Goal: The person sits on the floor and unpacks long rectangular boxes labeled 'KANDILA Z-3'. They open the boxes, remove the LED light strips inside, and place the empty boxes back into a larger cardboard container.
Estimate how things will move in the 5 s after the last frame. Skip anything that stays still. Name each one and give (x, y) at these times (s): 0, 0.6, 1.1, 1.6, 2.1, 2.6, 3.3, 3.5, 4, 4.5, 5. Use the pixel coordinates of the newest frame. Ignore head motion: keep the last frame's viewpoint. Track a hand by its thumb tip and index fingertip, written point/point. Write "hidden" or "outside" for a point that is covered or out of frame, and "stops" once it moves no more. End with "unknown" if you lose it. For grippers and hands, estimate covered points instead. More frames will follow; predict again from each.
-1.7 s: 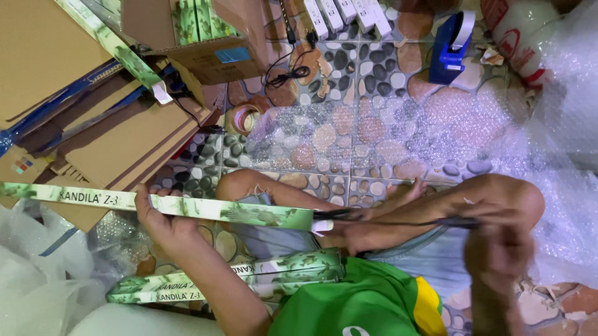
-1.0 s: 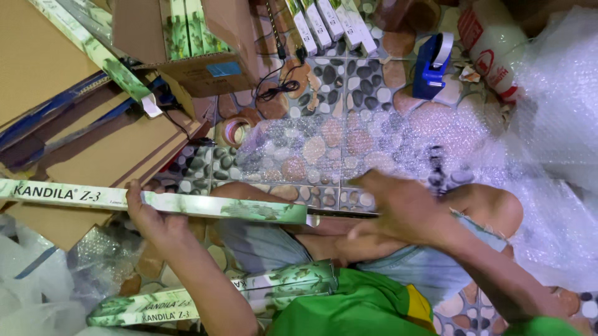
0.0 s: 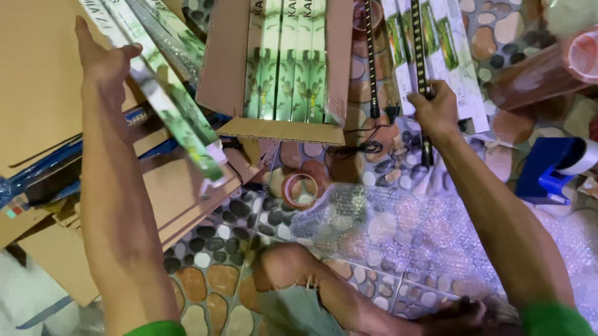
long green and white KANDILA Z-3 box: (136, 70) (181, 128) stops
long green and white KANDILA Z-3 box: outside outside (306, 311) (315, 325) (341, 332) (367, 277) (257, 239) (256, 238) (230, 310) outside outside
long green and white KANDILA Z-3 box: outside outside (288, 334) outside outside stops
black LED light bar with cord: (420, 56) (393, 91) stops
left hand: (141, 47)/(73, 12) outside outside/(301, 326) outside/(311, 335) outside/(335, 328) outside (289, 272)/(306, 262) (289, 267)/(296, 254) (219, 295)/(224, 297) (176, 321)/(179, 317) (178, 318)/(183, 313)
right hand: (410, 94)/(422, 86) (405, 259)/(400, 242) outside outside/(458, 326) outside/(510, 317) outside outside outside outside outside outside

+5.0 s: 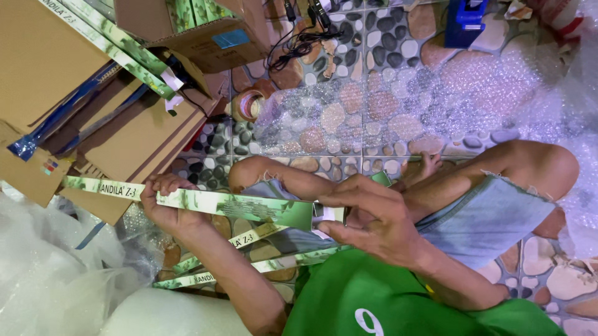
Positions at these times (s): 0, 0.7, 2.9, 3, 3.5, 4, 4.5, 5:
long green and white KANDILA Z-3 box: (182, 199) (160, 205) (41, 127) (51, 97) (121, 76) stops
long green and white KANDILA Z-3 box: (257, 233) (257, 233) (257, 233) (257, 233) (257, 233) (276, 230) (304, 183) (284, 191)
black LED light bar with cord: hidden hidden (366, 11) outside outside outside outside (296, 3)
left hand: (150, 190)/(152, 186) (142, 200)/(141, 197) (14, 80)/(11, 72) (17, 42)/(25, 38) (113, 75)/(101, 68) (248, 256)/(244, 240) (266, 197)/(267, 188) (305, 186)/(311, 181)
right hand: (324, 229)/(325, 206) (332, 209)/(338, 212) (449, 87)/(460, 81) (403, 41)/(416, 52) outside (377, 191)/(372, 198) (491, 118)/(488, 125) (444, 160)/(433, 157)

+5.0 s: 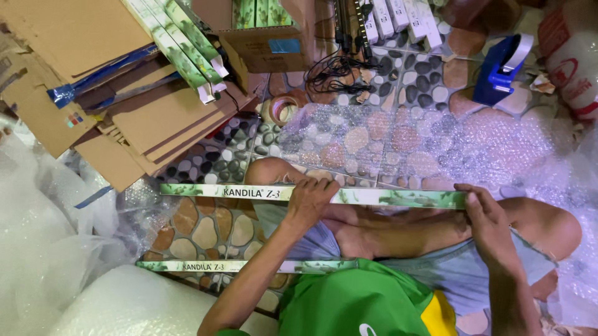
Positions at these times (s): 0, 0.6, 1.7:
long green and white KANDILA Z-3 box: (313, 194) (299, 203) (295, 193)
left hand: (327, 196)/(334, 192) (328, 219)/(333, 196) (322, 192)/(316, 190)
right hand: (471, 199)/(458, 195) (443, 231)/(429, 225) (422, 227)/(436, 217)

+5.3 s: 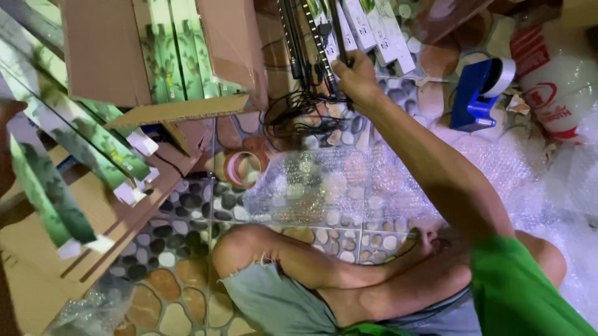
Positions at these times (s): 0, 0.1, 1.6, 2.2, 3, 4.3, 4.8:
long green and white KANDILA Z-3 box: hidden (25, 135) (101, 143) stops
long green and white KANDILA Z-3 box: hidden hidden outside (252, 239) (291, 315) (312, 335) outside
black LED light bar with cord: (337, 33) (328, 29) hidden (379, 213) stops
right hand: (333, 69)/(336, 68) (321, 56)/(326, 55) (383, 301)/(368, 276) (374, 319)/(369, 299) (457, 283)/(441, 268) (460, 313)/(452, 311) outside/(453, 326)

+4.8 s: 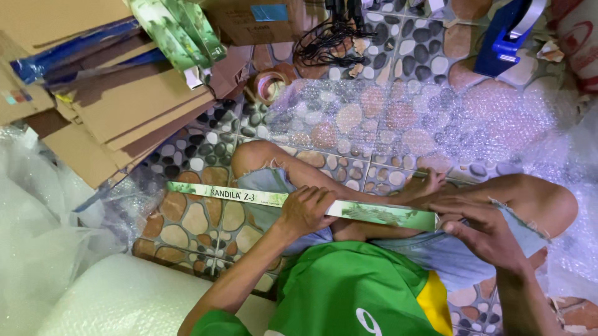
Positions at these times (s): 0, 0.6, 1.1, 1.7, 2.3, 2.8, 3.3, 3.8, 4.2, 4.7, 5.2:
long green and white KANDILA Z-3 box: (299, 203) (299, 202) (294, 204) (274, 190) (283, 201) (286, 202) (280, 198) (282, 191) (286, 193) (281, 210) (278, 202)
small black mounting piece: hidden hidden hidden (546, 208) (397, 217) hidden hidden hidden hidden hidden hidden
left hand: (344, 217)/(336, 201) (338, 214)/(331, 199) (334, 217)/(328, 206) (314, 204)/(301, 188) (307, 211)/(291, 198) (317, 215)/(308, 203) (316, 208)/(308, 197) (323, 204)/(311, 188) (320, 203)/(315, 192) (321, 228)/(313, 214) (303, 210)/(306, 196)
right hand: (444, 233)/(433, 214) (440, 226)/(441, 214) (430, 241)/(414, 232) (556, 229)/(559, 227) (406, 236)/(408, 229) (395, 231)/(398, 234) (401, 237)/(397, 223) (406, 223)/(413, 188) (403, 217)/(399, 201) (404, 262)/(376, 235) (397, 253)/(382, 230)

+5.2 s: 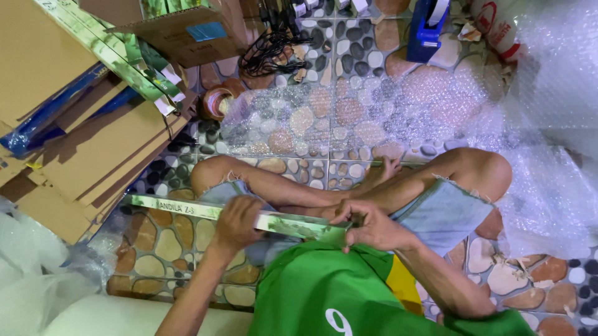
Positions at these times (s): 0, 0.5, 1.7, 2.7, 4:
long green and white KANDILA Z-3 box: (234, 216) hidden (135, 202) (144, 209) (122, 154)
right hand: (350, 244)/(337, 225) (318, 193)/(307, 178) (320, 201)/(315, 191) (313, 219)/(311, 214) (331, 210)/(338, 184)

